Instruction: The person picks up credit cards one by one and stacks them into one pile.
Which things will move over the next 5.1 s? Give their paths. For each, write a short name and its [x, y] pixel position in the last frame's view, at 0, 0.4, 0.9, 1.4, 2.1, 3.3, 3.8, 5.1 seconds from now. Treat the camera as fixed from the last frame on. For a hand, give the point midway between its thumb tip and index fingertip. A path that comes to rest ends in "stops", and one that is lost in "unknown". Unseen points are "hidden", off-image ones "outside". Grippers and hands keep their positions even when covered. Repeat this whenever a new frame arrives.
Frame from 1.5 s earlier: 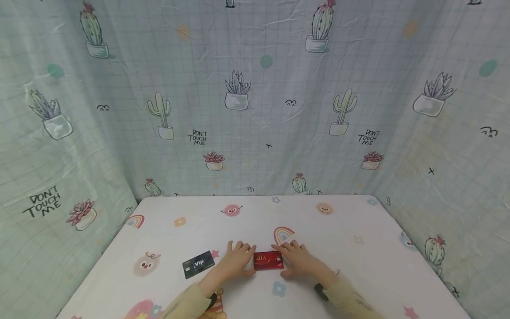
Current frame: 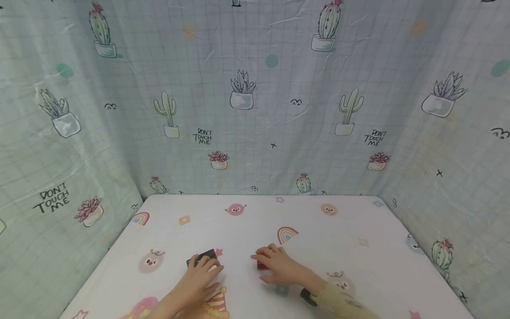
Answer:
left hand: [219, 278] [204, 281] [192, 268] stops
right hand: [254, 270] [243, 270] [230, 270] [214, 267] [205, 260] [204, 264] stops

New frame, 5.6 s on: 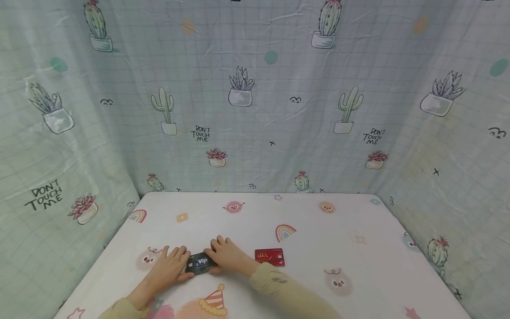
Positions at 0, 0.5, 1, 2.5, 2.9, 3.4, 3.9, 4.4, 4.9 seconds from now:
black VIP card: [201, 262] [208, 263] [219, 262] [247, 261] [256, 262] [263, 259] [269, 257] stops
left hand: [190, 266] [198, 264] [209, 265] [235, 264] [243, 265] [250, 261] [256, 259] stops
right hand: [205, 264] [212, 264] [222, 263] [252, 263] [261, 264] [270, 261] [276, 258] stops

